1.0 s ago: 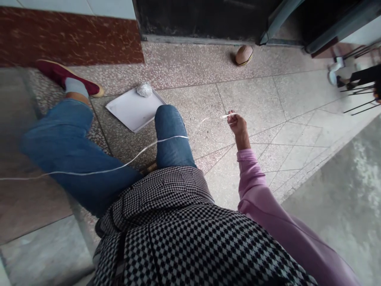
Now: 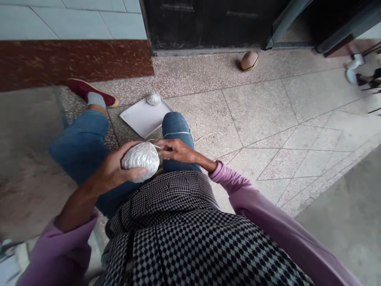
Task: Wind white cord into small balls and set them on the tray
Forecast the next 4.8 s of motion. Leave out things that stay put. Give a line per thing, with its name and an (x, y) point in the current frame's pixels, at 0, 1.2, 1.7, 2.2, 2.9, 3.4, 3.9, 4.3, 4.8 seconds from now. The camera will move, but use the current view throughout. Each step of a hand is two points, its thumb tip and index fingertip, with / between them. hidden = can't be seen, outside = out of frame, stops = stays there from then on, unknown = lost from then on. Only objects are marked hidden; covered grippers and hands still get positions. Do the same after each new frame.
large white cord ball: (142, 161) (32, 151) hidden hidden (118, 146) (127, 145) (148, 158) (154, 157) (155, 161)
left hand: (146, 164)/(143, 146) (21, 148)/(48, 132) unknown
right hand: (154, 155)/(150, 149) (158, 147)/(167, 152) (236, 123)/(236, 124) (123, 145)/(120, 147) (131, 156)/(139, 162) (130, 168)/(140, 172) (135, 145)/(153, 147) (136, 140)/(154, 143) (137, 139)/(152, 142)

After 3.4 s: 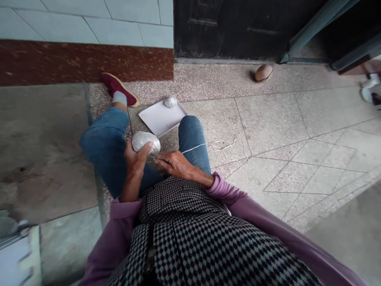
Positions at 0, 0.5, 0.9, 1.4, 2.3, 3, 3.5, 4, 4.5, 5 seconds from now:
large white cord ball: (146, 142) (165, 156) (171, 156) (172, 160) (156, 146) (165, 153) (170, 164) (163, 157) (158, 151) (149, 150)
left hand: (152, 143)/(140, 139) (162, 150)/(167, 147) (172, 153)/(171, 150) (163, 150)/(169, 154) (153, 144)/(153, 142) (166, 153)/(161, 145) (167, 163)/(171, 156) (157, 156)/(159, 149) (144, 146)/(150, 143) (149, 146)/(146, 142)
right hand: (148, 165)/(156, 169) (157, 143)/(171, 146) (159, 138)/(173, 142) (159, 137)/(171, 141) (159, 153)/(174, 159) (167, 156)/(179, 157) (164, 149)/(173, 145) (157, 139)/(173, 149) (156, 147)/(173, 156) (163, 168)/(173, 172)

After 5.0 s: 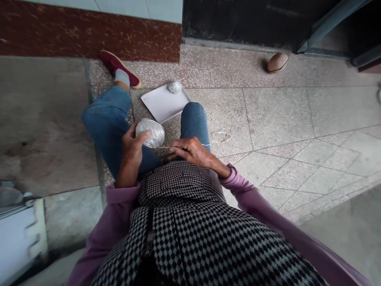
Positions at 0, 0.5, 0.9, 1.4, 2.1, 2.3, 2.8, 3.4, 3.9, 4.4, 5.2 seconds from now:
large white cord ball: (150, 133) (171, 149) (172, 150) (170, 144) (155, 134) (165, 140) (172, 150) (158, 136) (152, 131) (171, 148) (166, 141)
left hand: (150, 129)/(146, 125) (170, 146)/(170, 140) (171, 151)/(174, 134) (167, 144)/(169, 131) (160, 130)/(151, 124) (168, 139)/(164, 127) (169, 152)/(173, 133) (151, 133)/(152, 126) (148, 126)/(147, 121) (169, 147)/(174, 136) (158, 140)/(165, 128)
right hand: (163, 152)/(173, 157) (157, 133)/(175, 136) (164, 128)/(179, 130) (166, 124)/(179, 134) (161, 156)/(171, 162) (164, 134)/(177, 142) (165, 127)/(178, 128) (160, 132)/(175, 143) (162, 163)/(176, 165) (164, 131)/(178, 133) (164, 125)/(178, 138)

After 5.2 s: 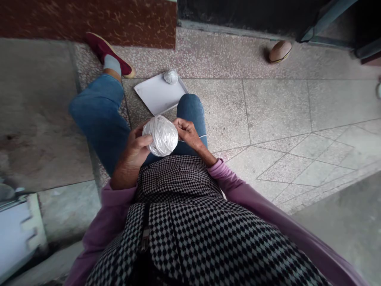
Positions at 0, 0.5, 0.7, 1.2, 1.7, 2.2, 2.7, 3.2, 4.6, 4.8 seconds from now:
large white cord ball: (161, 135) (147, 126) (152, 130) (169, 146) (166, 144) (154, 131) (154, 132) (163, 144) hidden (160, 100)
left hand: (152, 135)/(160, 122) (147, 125)/(145, 116) (150, 126)/(149, 118) (167, 147)/(173, 132) (159, 145)/(166, 120) (144, 127)/(145, 118) (157, 129)/(150, 117) (164, 137)/(169, 130) unknown
right hand: (159, 118)/(174, 132) (154, 158)/(171, 161) (160, 161)/(173, 165) (162, 128)/(178, 129) (156, 116)/(174, 127) (159, 140)/(171, 148) (158, 161)/(174, 162) (146, 132)/(167, 133) (161, 90)/(169, 96) (160, 91)/(169, 97)

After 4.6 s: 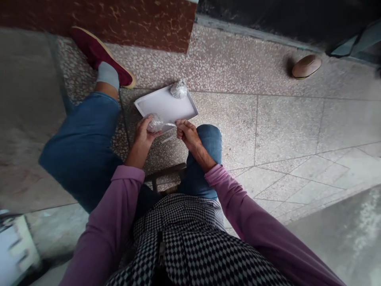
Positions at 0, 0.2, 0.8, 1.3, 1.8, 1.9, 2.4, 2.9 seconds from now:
right hand: (169, 118)/(177, 124) (168, 119)/(177, 125) (173, 134)/(180, 140) (166, 172)/(161, 169) (164, 171)/(169, 175) (157, 179)/(167, 183) (146, 224)/(160, 218) (160, 168)/(177, 177)

